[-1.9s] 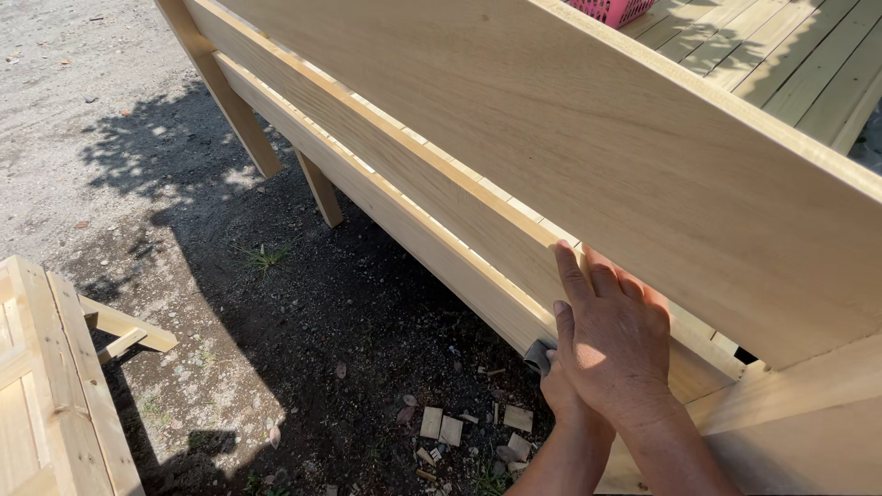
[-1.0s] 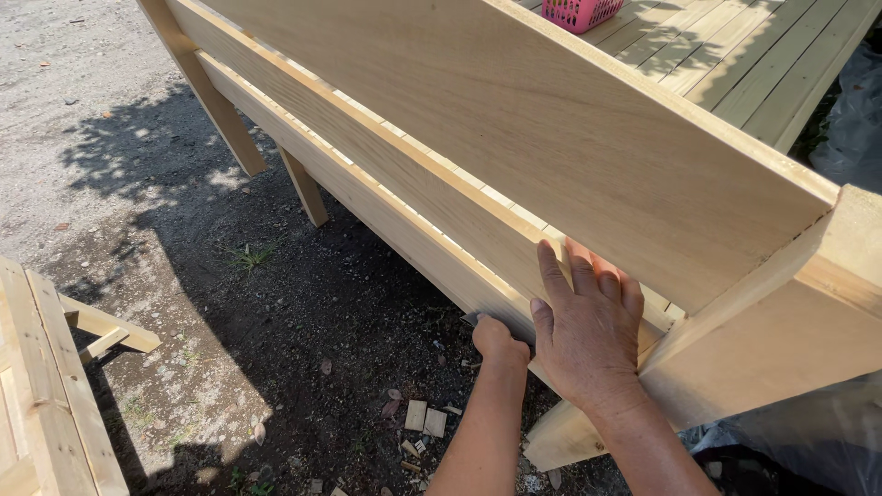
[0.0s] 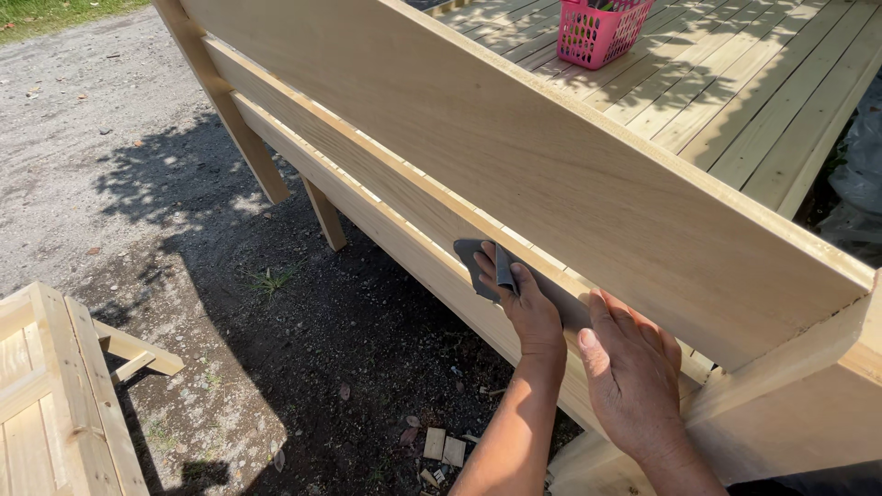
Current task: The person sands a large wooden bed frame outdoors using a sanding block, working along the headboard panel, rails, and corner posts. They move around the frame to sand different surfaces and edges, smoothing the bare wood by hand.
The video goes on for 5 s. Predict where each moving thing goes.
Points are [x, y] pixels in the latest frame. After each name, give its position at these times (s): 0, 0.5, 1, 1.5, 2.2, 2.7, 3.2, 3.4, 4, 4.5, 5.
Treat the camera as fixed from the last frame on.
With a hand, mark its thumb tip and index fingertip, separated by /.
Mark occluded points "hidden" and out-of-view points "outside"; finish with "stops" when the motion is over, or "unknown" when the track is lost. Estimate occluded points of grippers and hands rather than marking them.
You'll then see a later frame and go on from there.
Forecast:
dark gray folded sandpaper: [485, 269] [460, 248] [446, 227] [445, 222] [469, 240] [462, 240] [430, 216] [379, 174] [348, 156] [340, 151] [361, 157]
left hand: [514, 265]/[489, 246] [487, 248]/[461, 231] [476, 227]/[448, 213] [476, 223]/[454, 202] [523, 246]/[504, 228] [520, 246]/[511, 237] [480, 230]/[471, 212] [421, 180]/[421, 176] [391, 156]/[390, 157] [375, 148]/[376, 148] [383, 160]/[368, 146]
right hand: [586, 336]/[597, 295] [581, 347]/[598, 302] [586, 321]/[589, 298] [575, 327]/[587, 297] [563, 316]/[578, 285] [556, 307]/[572, 275] [486, 259]/[502, 235] [476, 238]/[487, 232] [439, 204]/[447, 203] [426, 198]/[436, 197] [425, 198]/[434, 191]

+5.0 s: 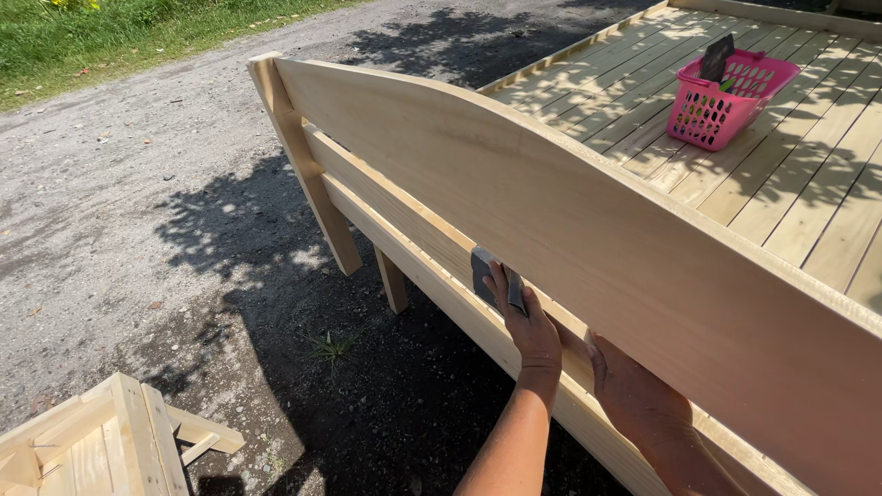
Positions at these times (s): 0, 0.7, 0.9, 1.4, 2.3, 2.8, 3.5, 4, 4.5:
dark gray folded sandpaper: [493, 278] [479, 269] [441, 241] [446, 248] [458, 261] [441, 236] [421, 220] [423, 224] [414, 229]
left hand: [524, 287]/[498, 264] [511, 279]/[483, 256] [464, 240]/[436, 226] [467, 248]/[447, 234] [476, 263]/[455, 246] [462, 243]/[446, 223] [445, 222]/[416, 215] [443, 225]/[428, 212] [428, 229]/[416, 218]
right hand: [593, 348]/[595, 335] [563, 327]/[569, 316] [554, 324]/[561, 320] [550, 318]/[556, 316] [539, 304]/[546, 303] [511, 279]/[518, 274] [492, 268]/[500, 259] stops

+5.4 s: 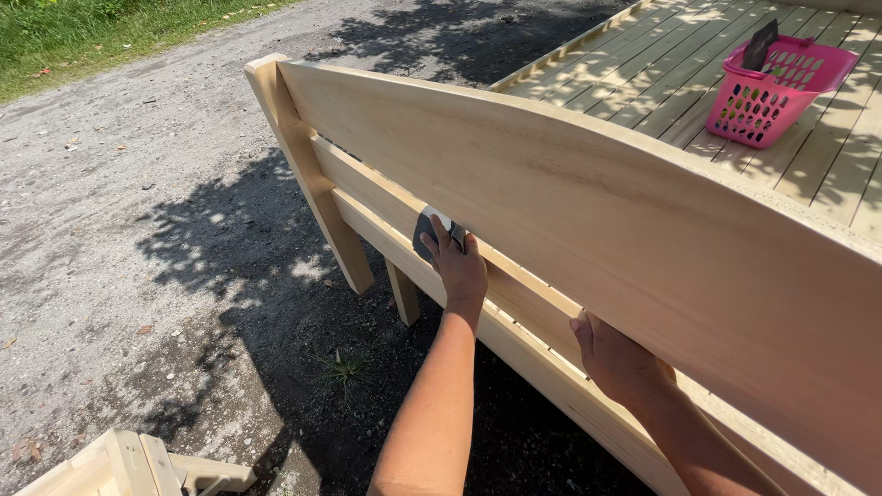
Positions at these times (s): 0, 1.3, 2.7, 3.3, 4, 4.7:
dark gray folded sandpaper: [436, 236] [560, 323] [698, 394] [676, 370] [738, 411] outside
left hand: [471, 233]/[439, 217] [627, 347]/[611, 320] [712, 385]/[720, 354] [668, 352]/[684, 321] [700, 382]/[720, 357] [845, 478]/[855, 442]
right hand: [574, 322]/[591, 333] [809, 473]/[811, 434] [782, 452]/[789, 417] [810, 462]/[805, 452] outside outside

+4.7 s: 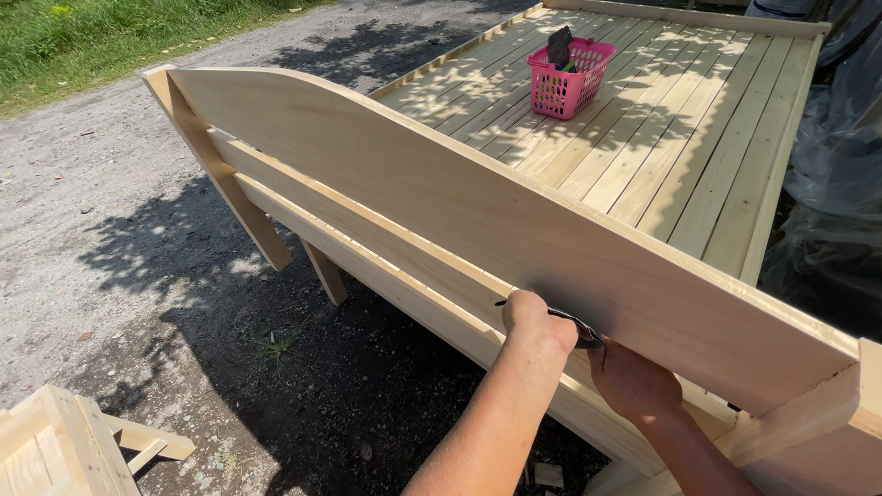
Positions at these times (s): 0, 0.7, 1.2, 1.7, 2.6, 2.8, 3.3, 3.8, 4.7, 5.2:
dark gray folded sandpaper: [565, 322] [518, 281] [446, 251] [435, 231] [433, 221] [372, 197] [563, 240] [532, 217] [442, 227] [413, 217]
left hand: [520, 290]/[536, 275] [494, 258]/[508, 245] [470, 235]/[444, 224] [470, 218]/[440, 198] [480, 227]/[452, 202] [402, 191]/[380, 173] [589, 289]/[600, 252] [593, 261]/[573, 210] [493, 248]/[464, 221] [456, 225]/[430, 198]
right hand: [592, 340]/[601, 342] [583, 361]/[593, 349] [582, 358]/[593, 344] [583, 359]/[600, 357] [559, 353]/[574, 334] [548, 352]/[567, 336] [530, 327]/[549, 284] [531, 333]/[551, 308] [537, 350]/[558, 331] [531, 349]/[554, 338]

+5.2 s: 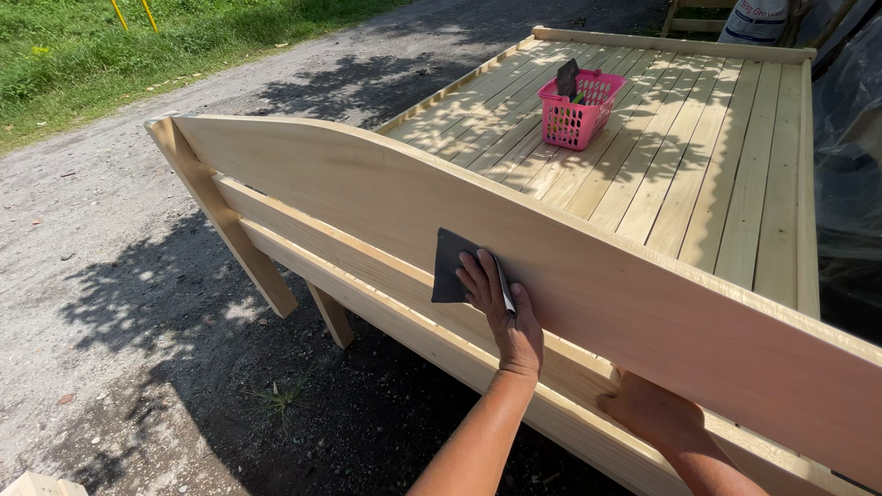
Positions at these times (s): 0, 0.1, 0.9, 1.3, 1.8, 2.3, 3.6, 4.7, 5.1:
dark gray folded sandpaper: [462, 267] [454, 264] [348, 230] [505, 252] [406, 210] [468, 221] [673, 282] [590, 319] [637, 341]
left hand: [510, 275]/[477, 246] [499, 272]/[467, 245] [369, 218]/[348, 204] [571, 290]/[547, 247] [454, 210]/[417, 185] [527, 246]/[501, 209] [759, 332]/[739, 271] [610, 318]/[578, 279] [700, 371]/[667, 328]
right hand: [598, 404]/[619, 390] [599, 404]/[620, 391] [565, 390]/[586, 364] [554, 367]/[573, 344] [559, 386]/[579, 359] [601, 408]/[622, 390] outside outside/[832, 330] outside/[833, 333]

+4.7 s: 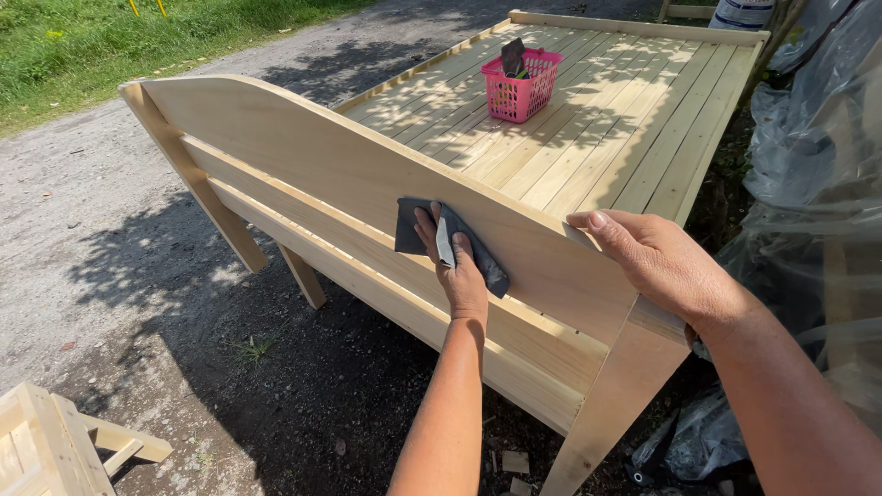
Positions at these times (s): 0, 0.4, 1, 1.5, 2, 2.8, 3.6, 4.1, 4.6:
dark gray folded sandpaper: [441, 238] [465, 250] [515, 336] [474, 314] [471, 307] [425, 284] [502, 333] [504, 332] [499, 339]
left hand: [454, 237]/[434, 207] [511, 273]/[487, 240] [544, 376]/[552, 342] [507, 341]/[504, 305] [513, 331]/[515, 302] [466, 295]/[464, 278] [539, 345]/[536, 314] [552, 341]/[537, 310] [525, 332]/[500, 311]
right hand: [594, 216]/[573, 226] [590, 224]/[573, 228] [569, 249]/[553, 221] [557, 274]/[526, 250] [544, 266]/[519, 250] [549, 323]/[505, 301] [545, 328]/[505, 300] stops

